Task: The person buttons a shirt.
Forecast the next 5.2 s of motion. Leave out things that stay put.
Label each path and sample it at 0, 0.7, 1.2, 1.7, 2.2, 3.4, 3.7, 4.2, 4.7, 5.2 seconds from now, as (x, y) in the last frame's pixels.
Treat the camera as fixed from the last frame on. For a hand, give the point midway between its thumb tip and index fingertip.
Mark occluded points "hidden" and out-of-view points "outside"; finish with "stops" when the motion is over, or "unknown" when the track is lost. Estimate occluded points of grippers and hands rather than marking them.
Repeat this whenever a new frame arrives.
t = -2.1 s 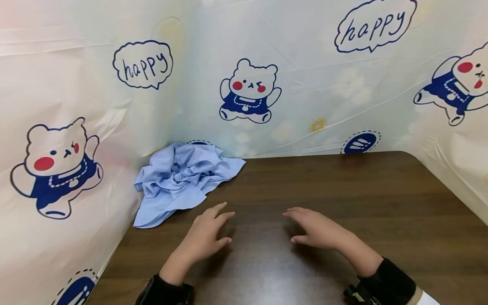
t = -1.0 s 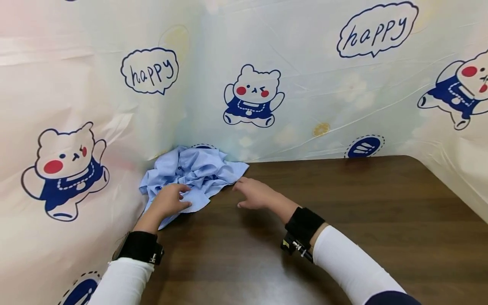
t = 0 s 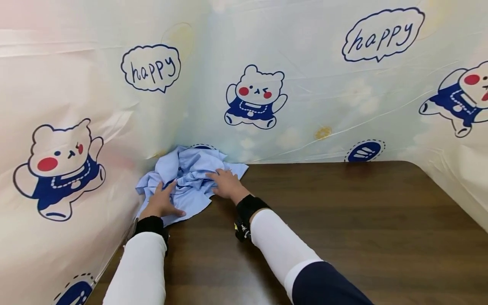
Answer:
light blue button-up shirt: (187, 180) (193, 184) (198, 187) (212, 192) (234, 196) (284, 197) (290, 197) (286, 199) stops
left hand: (173, 198) (177, 206) (182, 211) (195, 218) (216, 221) (263, 220) (269, 220) (253, 195) (243, 192) (221, 197)
right hand: (201, 183) (209, 194) (216, 198) (232, 207) (253, 214) (301, 217) (307, 217) (323, 198) (331, 200) (343, 201)

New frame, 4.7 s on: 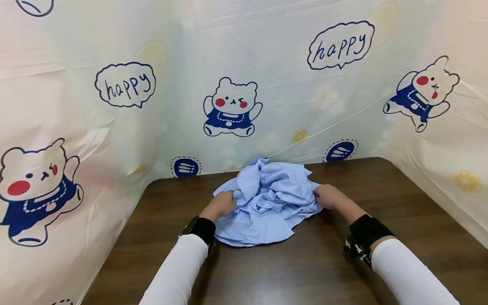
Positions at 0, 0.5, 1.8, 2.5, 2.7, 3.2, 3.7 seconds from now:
light blue button-up shirt: (266, 202) (265, 199) (268, 205) (271, 219) (270, 220) stops
left hand: (226, 199) (206, 206) (235, 243) (227, 244) (230, 217) (234, 224) (234, 224)
right hand: (310, 200) (322, 199) (306, 229) (296, 237) (304, 190) (303, 195) (295, 222)

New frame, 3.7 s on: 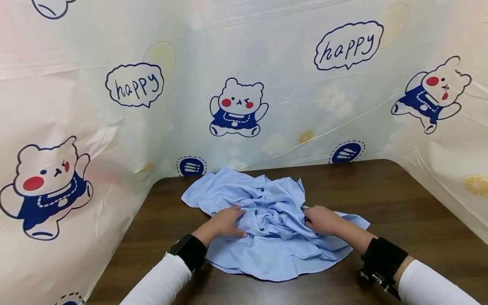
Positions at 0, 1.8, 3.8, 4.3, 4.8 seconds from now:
left hand: (239, 224) (204, 202) (213, 247) (226, 209) (234, 206)
right hand: (300, 222) (334, 205) (296, 228) (295, 205) (304, 190)

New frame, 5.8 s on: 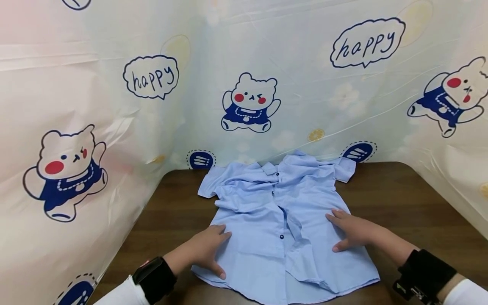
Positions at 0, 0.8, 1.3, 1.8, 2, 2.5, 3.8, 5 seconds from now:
left hand: (222, 255) (223, 257) (222, 256) (222, 252) (229, 237) (231, 254) (228, 219) (217, 198)
right hand: (323, 235) (299, 283) (308, 295) (299, 260) (309, 232) (316, 232) (312, 217) (326, 197)

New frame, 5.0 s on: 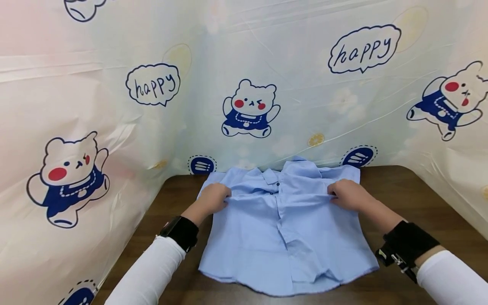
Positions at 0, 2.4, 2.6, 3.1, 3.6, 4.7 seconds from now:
left hand: (218, 203) (249, 186) (255, 185) (256, 184) (242, 177) (233, 206)
right hand: (327, 201) (307, 179) (299, 183) (294, 188) (306, 178) (308, 190)

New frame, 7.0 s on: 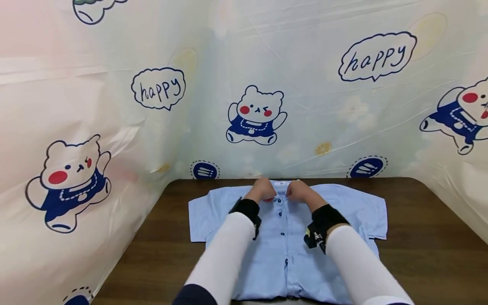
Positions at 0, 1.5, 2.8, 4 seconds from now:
right hand: (282, 200) (279, 191) (273, 195) (274, 196)

